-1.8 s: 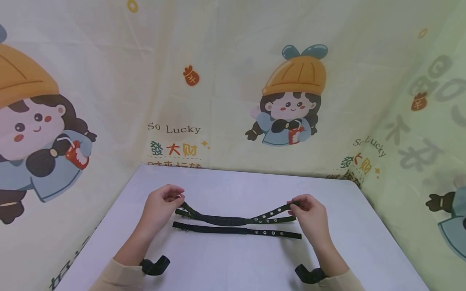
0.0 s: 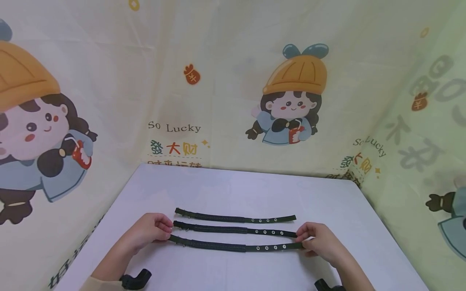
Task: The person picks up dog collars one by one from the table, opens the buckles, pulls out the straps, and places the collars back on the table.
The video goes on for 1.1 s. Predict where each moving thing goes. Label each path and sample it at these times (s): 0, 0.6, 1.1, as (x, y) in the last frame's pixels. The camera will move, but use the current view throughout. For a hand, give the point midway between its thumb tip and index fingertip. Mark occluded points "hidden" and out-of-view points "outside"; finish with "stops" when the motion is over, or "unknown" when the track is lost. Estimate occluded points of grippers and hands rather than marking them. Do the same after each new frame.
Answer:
left hand: (168, 235) (163, 222) (163, 203)
right hand: (301, 243) (310, 236) (309, 212)

